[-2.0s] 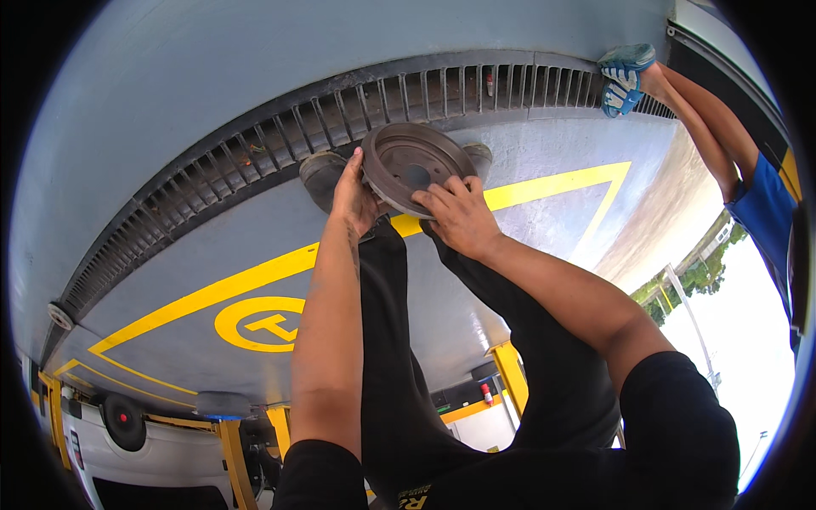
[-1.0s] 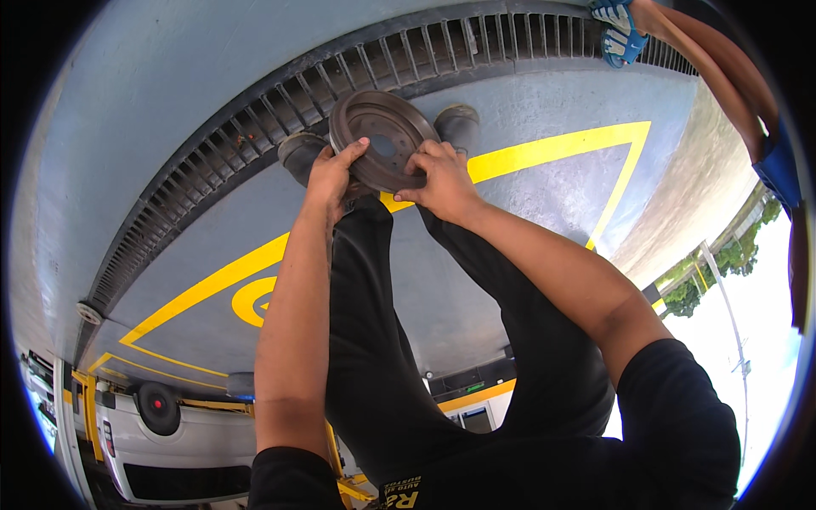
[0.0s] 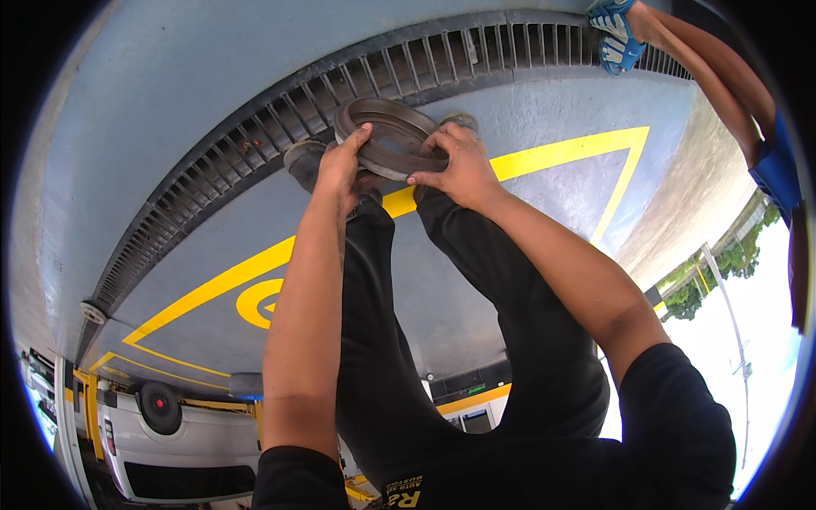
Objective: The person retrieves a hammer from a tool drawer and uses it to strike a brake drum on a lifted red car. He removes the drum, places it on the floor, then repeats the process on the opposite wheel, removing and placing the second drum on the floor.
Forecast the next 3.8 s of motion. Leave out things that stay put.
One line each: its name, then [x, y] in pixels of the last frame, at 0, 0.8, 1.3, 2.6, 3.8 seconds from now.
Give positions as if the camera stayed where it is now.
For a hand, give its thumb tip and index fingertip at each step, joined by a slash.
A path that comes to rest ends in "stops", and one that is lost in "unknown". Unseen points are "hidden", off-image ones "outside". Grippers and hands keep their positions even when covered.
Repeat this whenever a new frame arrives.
round metal brake drum: [391, 139] [379, 56] [370, 68] stops
left hand: [369, 123]/[363, 139] [346, 62]/[340, 72] [223, 371]/[228, 355] [111, 351]/[112, 345] [105, 324]/[101, 317]
right hand: [411, 179]/[429, 149] [376, 9]/outside [533, 158]/[556, 144] [56, 385]/[54, 377] [97, 338]/[98, 329]

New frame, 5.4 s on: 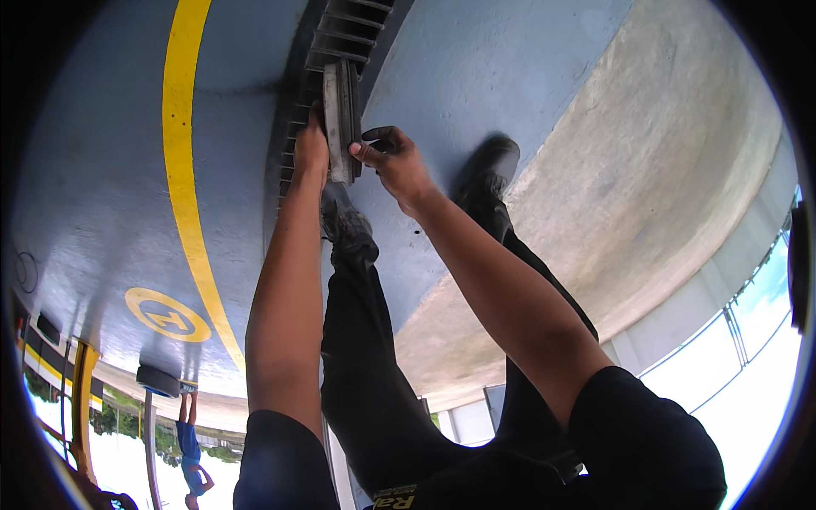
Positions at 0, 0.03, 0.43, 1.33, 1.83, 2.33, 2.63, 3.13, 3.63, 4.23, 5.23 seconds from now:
round metal brake drum: [342, 121] [347, 121] [354, 108] [352, 123] stops
left hand: [322, 103]/[324, 110] [332, 103]/[328, 111] [388, 118]/[357, 112] [303, 404]/[302, 382] [417, 428]/[416, 417] [379, 426]/[380, 417] [358, 430]/[360, 421] [307, 424]/[309, 416] [246, 420]/[247, 414] [189, 415]/[190, 410] [127, 507]/outside
right hand: [352, 143]/[365, 140] [360, 140]/[372, 136] [400, 133]/[400, 134] [654, 196]/[656, 184] [604, 281]/[605, 270] [279, 421]/[285, 408] [201, 418]/[203, 411] [179, 439]/[177, 434] [165, 424]/[164, 419] [134, 436]/[132, 433] [133, 509]/outside

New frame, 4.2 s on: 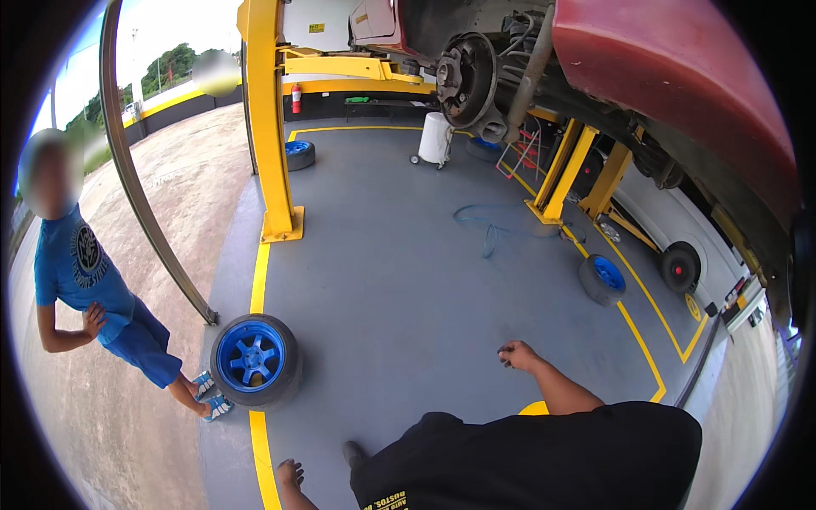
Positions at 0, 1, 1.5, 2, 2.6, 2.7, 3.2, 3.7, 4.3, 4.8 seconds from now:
left hand: [292, 458]/[292, 457] [471, 54]/[490, 44] [480, 63]/[494, 50] [481, 61]/[492, 48] [474, 56]/[489, 45] [470, 52]/[488, 38] [327, 241]/[325, 245] [253, 313]/[252, 317] [221, 279]/[219, 281] [184, 219]/[184, 227]
right hand: [500, 352]/[499, 351] [495, 72]/[506, 58] [490, 71]/[496, 60] [489, 69]/[494, 61] [482, 65]/[491, 53] [484, 66]/[496, 48] [494, 292]/[496, 300] [391, 238]/[395, 244] [298, 193]/[302, 193] [215, 172]/[219, 178]

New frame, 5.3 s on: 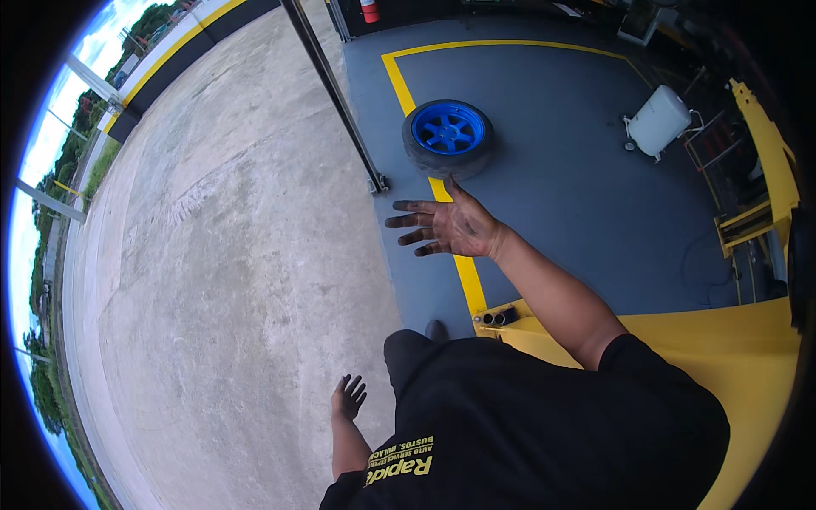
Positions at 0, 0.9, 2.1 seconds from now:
left hand: [342, 378]/[348, 375] [417, 107]/[416, 111] [490, 33]/[488, 38]
right hand: [448, 174]/[399, 211] [587, 188]/[585, 196] [599, 54]/[600, 59]

